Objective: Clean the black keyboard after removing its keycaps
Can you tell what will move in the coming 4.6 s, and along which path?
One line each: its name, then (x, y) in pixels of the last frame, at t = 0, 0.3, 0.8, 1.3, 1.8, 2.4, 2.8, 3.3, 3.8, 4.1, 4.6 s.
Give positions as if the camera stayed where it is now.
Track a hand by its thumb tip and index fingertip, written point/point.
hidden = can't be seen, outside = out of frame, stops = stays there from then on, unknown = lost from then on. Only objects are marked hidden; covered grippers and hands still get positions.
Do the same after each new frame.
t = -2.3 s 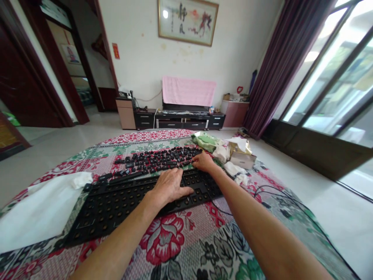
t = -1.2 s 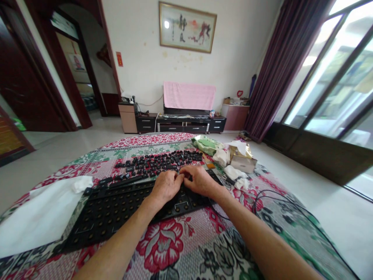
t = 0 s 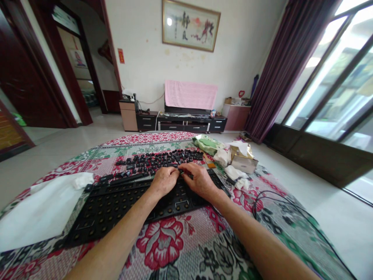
black keycap: (180, 172) (180, 173) (181, 173) (184, 175) (200, 173) (213, 180) (218, 182) (216, 181) (220, 185) (222, 191) (221, 194)
left hand: (177, 171)/(181, 174) (177, 171)/(180, 177) (177, 171)/(180, 178) (177, 175)/(181, 177) (178, 178)/(180, 180) (179, 181)/(180, 180) stops
right hand: (185, 174)/(178, 169) (183, 175)/(179, 171) (184, 177)/(179, 174) (187, 177)/(184, 174) (203, 176)/(199, 174) (217, 185)/(212, 183) (223, 186)/(216, 183) (221, 185)/(215, 182) (225, 190)/(219, 187) (228, 195)/(222, 193) (228, 197)/(220, 194)

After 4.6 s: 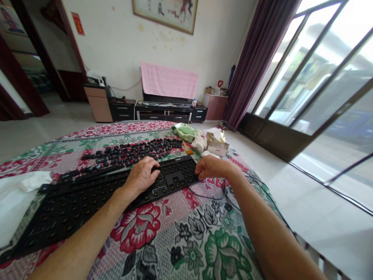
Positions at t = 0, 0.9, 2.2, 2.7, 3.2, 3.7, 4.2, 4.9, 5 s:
left hand: (157, 170)/(159, 168) (158, 170)/(159, 168) (150, 167)/(151, 165) (143, 171)/(147, 168) (137, 175)/(141, 168) stops
right hand: (202, 178)/(196, 177) (202, 179)/(195, 176) (200, 175)/(199, 177) (199, 175)/(199, 178) (199, 175)/(200, 179) (200, 175)/(200, 179) (198, 162)/(198, 166) (170, 154)/(165, 152) (169, 154)/(164, 152)

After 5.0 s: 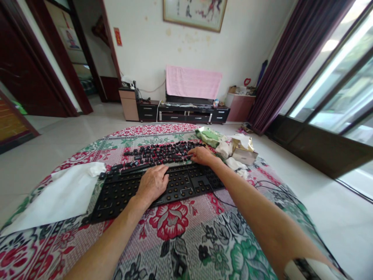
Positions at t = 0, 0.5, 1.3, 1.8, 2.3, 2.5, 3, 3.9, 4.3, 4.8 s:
black keycap: hidden (198, 154) (216, 183) (215, 184) stops
left hand: (167, 175)/(169, 170) (167, 175)/(169, 169) (167, 175)/(168, 168) (167, 175)/(168, 168) (167, 174)/(168, 168) (167, 175)/(168, 168) (168, 175)/(169, 168) (168, 175)/(168, 168) (174, 175)/(176, 169) (215, 190)/(213, 186)
right hand: (194, 158)/(189, 156) (200, 158)/(197, 155) (220, 186)/(215, 185) stops

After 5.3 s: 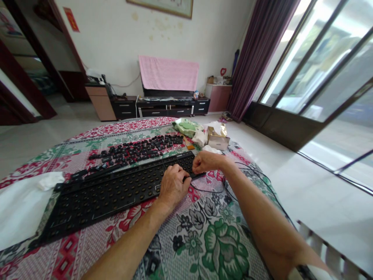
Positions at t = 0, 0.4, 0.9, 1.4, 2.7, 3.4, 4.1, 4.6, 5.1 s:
black keycap: hidden hidden hidden (161, 153) (181, 173) (184, 177) stops
left hand: (189, 178)/(189, 177) (189, 178)/(190, 177) (145, 162)/(146, 161) (144, 164)/(145, 165) stops
right hand: (197, 172)/(196, 174) (196, 171)/(197, 174) (180, 155)/(176, 157) (164, 154)/(160, 152) (184, 174)/(181, 173) (188, 178)/(184, 177) stops

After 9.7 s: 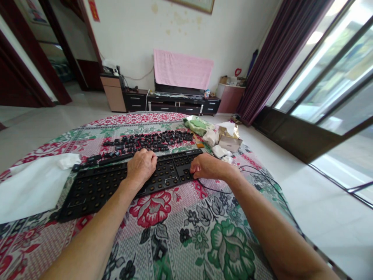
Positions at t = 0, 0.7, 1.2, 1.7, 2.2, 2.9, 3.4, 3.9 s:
black keycap: hidden hidden hidden (169, 145) (182, 163) (186, 172) (188, 170) (187, 175)
right hand: (197, 175)/(192, 174) (188, 164)/(186, 168) (169, 148)/(165, 146) (171, 147)/(169, 146) (187, 164)/(181, 163) (191, 171)/(186, 171) (193, 171)/(188, 170) (191, 175)/(187, 175)

